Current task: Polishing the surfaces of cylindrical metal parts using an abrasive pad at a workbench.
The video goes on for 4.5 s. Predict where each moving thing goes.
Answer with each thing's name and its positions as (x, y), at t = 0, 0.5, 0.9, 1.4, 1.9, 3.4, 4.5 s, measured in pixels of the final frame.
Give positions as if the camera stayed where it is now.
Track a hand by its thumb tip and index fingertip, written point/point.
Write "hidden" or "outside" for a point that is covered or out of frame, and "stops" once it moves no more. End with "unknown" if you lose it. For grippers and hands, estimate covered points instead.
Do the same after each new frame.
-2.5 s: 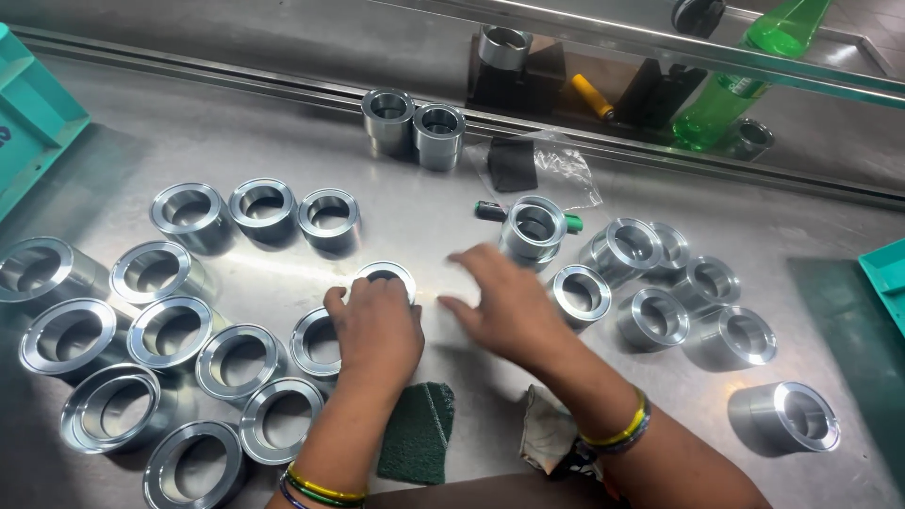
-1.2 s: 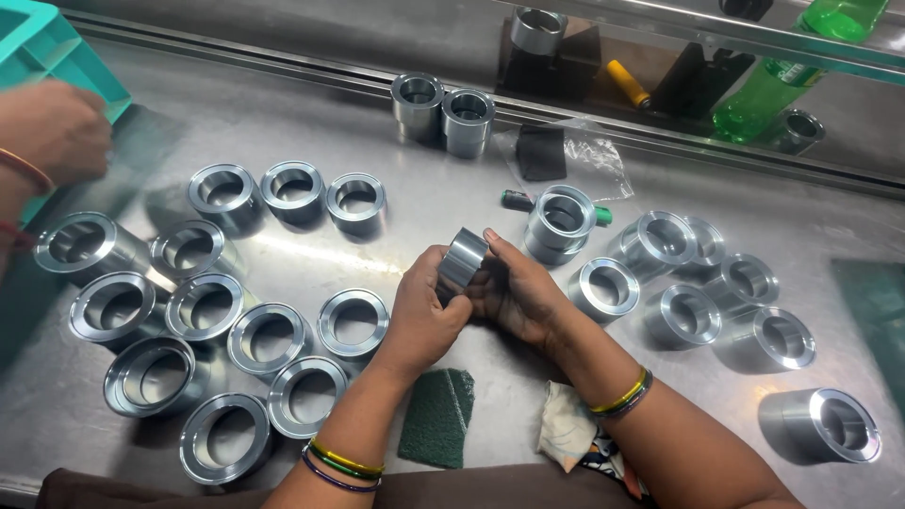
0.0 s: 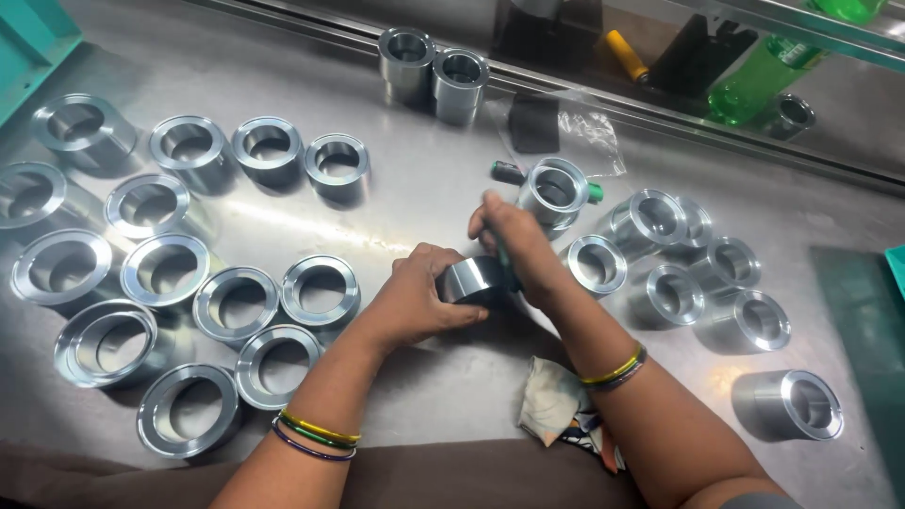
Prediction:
shiny metal ring: (471, 279) (460, 294) (467, 298) (463, 305) hidden (450, 248) (448, 243)
green abrasive pad: (505, 266) hidden hidden hidden hidden (466, 387) (466, 387)
left hand: (481, 318)/(467, 274) (472, 324)/(474, 287) (458, 318)/(472, 278) (462, 324)/(477, 274) (468, 316)/(478, 273) (455, 282)/(458, 248) (444, 282)/(446, 221)
right hand: (494, 202)/(478, 234) (441, 256)/(420, 225) (454, 262)/(426, 213) (442, 271)/(416, 212) (424, 282)/(403, 221) (447, 233)/(446, 200) (464, 218)/(441, 213)

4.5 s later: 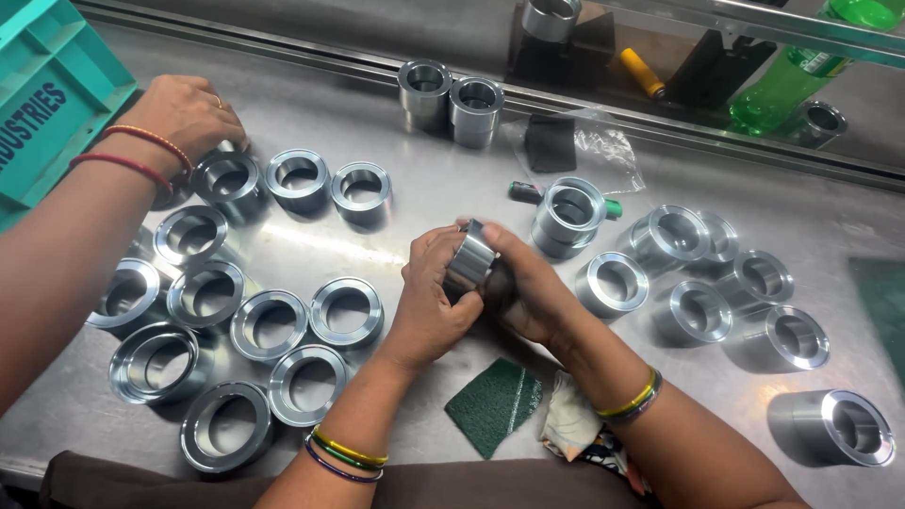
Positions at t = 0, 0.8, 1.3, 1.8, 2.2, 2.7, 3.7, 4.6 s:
shiny metal ring: (472, 260) (440, 285) (633, 277) (640, 267) stops
shiny metal ring: (361, 191) (361, 191) (376, 237) (393, 269) (451, 245) (461, 242) (473, 256) (451, 284)
left hand: (470, 299)/(470, 239) (389, 238)/(415, 256) (457, 269)/(410, 215) (448, 278)/(433, 275) (485, 270)/(470, 245) (478, 284)/(471, 246) (474, 298)/(470, 243) (395, 226)/(440, 248)
right hand: (488, 236)/(464, 231) (480, 265)/(458, 272) (623, 316)/(634, 298) (479, 241)/(475, 230) (496, 219)/(448, 246) (470, 265)/(468, 215) (501, 222)/(462, 237) (484, 249)/(474, 267)

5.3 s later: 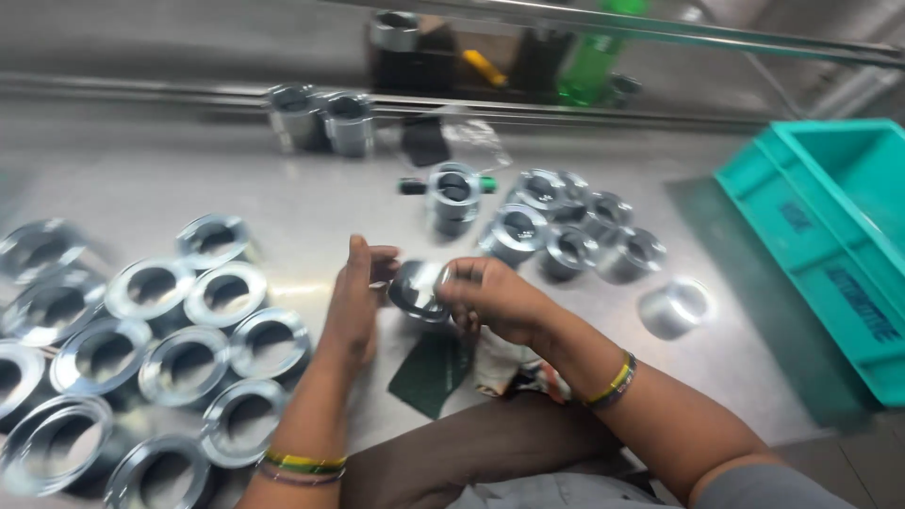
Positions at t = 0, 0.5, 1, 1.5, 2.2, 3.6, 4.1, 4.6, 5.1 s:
shiny metal ring: (519, 228) (519, 228) (519, 228) (519, 228) (519, 228) (564, 215) (610, 159) stops
shiny metal ring: (421, 290) (630, 288) (609, 295) (616, 286) (645, 236) (647, 210) stops
stack of metal rings: (454, 197) (454, 197) (454, 197) (454, 197) (454, 197) (454, 197) (454, 197) (454, 197) (473, 208)
shiny metal ring: (503, 246) (503, 246) (503, 246) (503, 246) (503, 246) (557, 230) (600, 176) (610, 173) (610, 173)
stack of metal rings: (537, 192) (537, 192) (537, 192) (537, 192) (537, 192) (566, 174) (613, 128) (618, 125) (625, 122)
shiny metal ring: (570, 188) (570, 188) (570, 188) (579, 187) (610, 161) (657, 130) stops
shiny metal ring: (605, 212) (605, 212) (612, 213) (616, 208) hidden (686, 156) stops
shiny metal ring: (567, 252) (567, 252) (564, 246) (573, 243) (608, 202) (660, 161) stops
shiny metal ring: (635, 253) (635, 253) (642, 255) (648, 252) hidden (702, 193) stops
left hand: (347, 241)/(394, 258) (384, 252)/(399, 262) (381, 262)/(389, 266) (388, 268)/(387, 266) (369, 263)/(365, 256) (393, 278)/(392, 270) stops
right hand: (447, 287)/(444, 293) (596, 300)/(607, 282) (557, 253)/(569, 213) (583, 243)/(578, 218) (615, 198)/(612, 191) (572, 217)/(537, 155) (607, 133)/(592, 115) (582, 155)/(582, 115) (472, 238)/(450, 190)

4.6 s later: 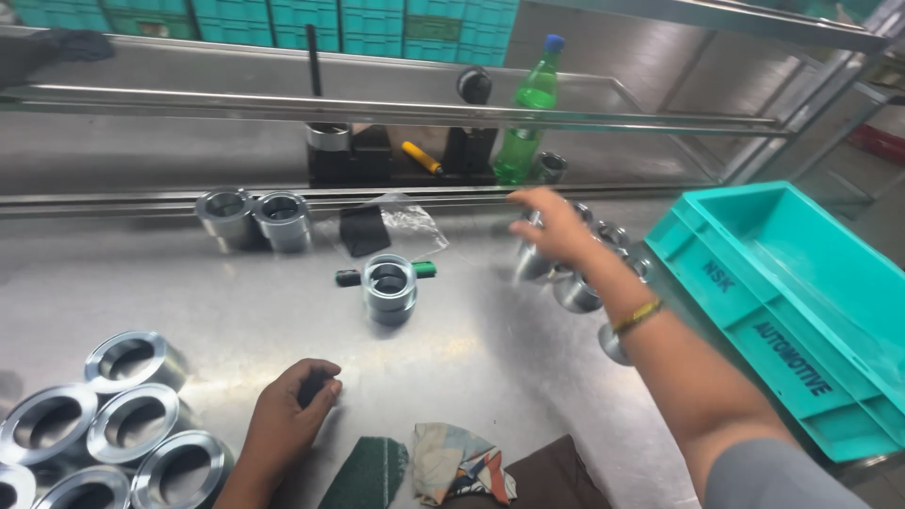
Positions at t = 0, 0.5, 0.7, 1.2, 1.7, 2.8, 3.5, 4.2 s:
shiny metal ring: hidden hidden hidden hidden (117, 383) hidden (125, 387) (238, 387)
stack of metal rings: (389, 286) (412, 298) (488, 291) (506, 266) (535, 273) (535, 273) hidden hidden
shiny metal ring: hidden hidden hidden hidden (91, 344) (102, 345) (102, 340) (190, 352)
shiny metal ring: hidden hidden hidden hidden hidden outside (20, 327) (104, 358)
shiny metal ring: hidden hidden hidden hidden (160, 438) (160, 438) (163, 441) outside
shiny metal ring: hidden hidden hidden hidden (74, 452) hidden hidden (205, 454)
shiny metal ring: hidden hidden hidden hidden hidden outside outside (25, 439)
left hand: (335, 384)/(332, 372) (329, 381)/(331, 369) (327, 377)/(327, 365) (308, 355)/(306, 344) (272, 346)/(255, 333) (139, 331)/(45, 328) (97, 338)/outside (227, 368)/(150, 315)
right hand: (511, 236)/(505, 200) (414, 328)/(386, 283) (483, 317)/(471, 267) (526, 280)/(508, 246) (449, 376)/(441, 350) (446, 377)/(442, 355) (450, 364)/(445, 343) (461, 361)/(458, 341)

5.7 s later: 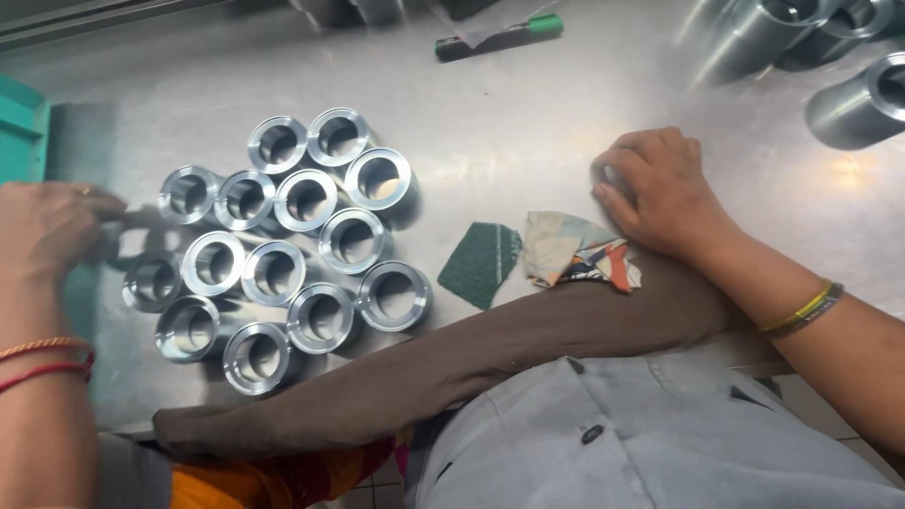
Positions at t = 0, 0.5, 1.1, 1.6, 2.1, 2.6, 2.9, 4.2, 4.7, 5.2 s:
shiny metal ring: (379, 180) (379, 180) (379, 180) (379, 180) (379, 180) (379, 180) (374, 195) (448, 141) (434, 151) (424, 173)
right hand: (602, 192)/(601, 171) (606, 197)/(605, 175) (613, 200)/(610, 179) (618, 196)/(615, 175) (617, 195)/(614, 171) (465, 147)/(460, 135) (470, 134)/(463, 126) (497, 76)/(426, 126) (484, 81)/(422, 147) (456, 127)/(412, 166)

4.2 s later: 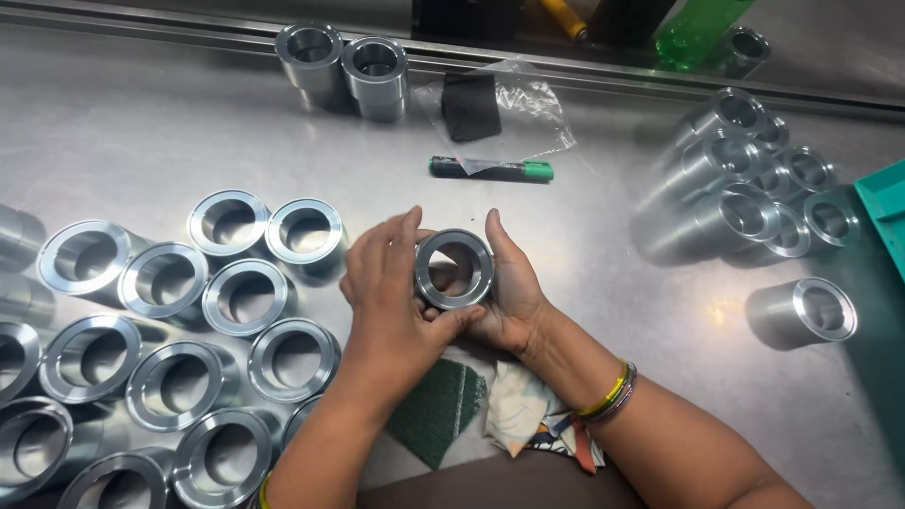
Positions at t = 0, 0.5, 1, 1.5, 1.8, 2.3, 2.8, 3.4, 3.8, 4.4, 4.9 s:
green abrasive pad: (438, 410) (438, 410) (438, 410) (438, 410) (443, 433) (527, 308) (484, 316) (508, 336) (499, 337) (485, 334) (468, 418)
shiny metal ring: (454, 269) (434, 273) (418, 293) (409, 294) (415, 304) (405, 314) (406, 317) (410, 319) (413, 319) (408, 322) (387, 270)
left hand: (476, 315)/(427, 217) (477, 299)/(419, 236) (431, 252)/(402, 261) (390, 243)/(409, 255) (397, 247)/(409, 268) (387, 240)/(401, 298) (384, 243)/(402, 292) (383, 249)/(401, 295) (385, 249)/(401, 292) (386, 246)/(400, 294) (328, 242)/(366, 250)
right hand: (500, 210)/(423, 239) (487, 212)/(412, 256) (452, 245)/(398, 274) (466, 368)/(457, 321) (456, 478)/(429, 394) (510, 304)/(511, 285) (454, 309)/(460, 299) (480, 336)/(486, 324) (461, 323)/(469, 315) (451, 335)/(463, 325) (456, 256)/(440, 251)

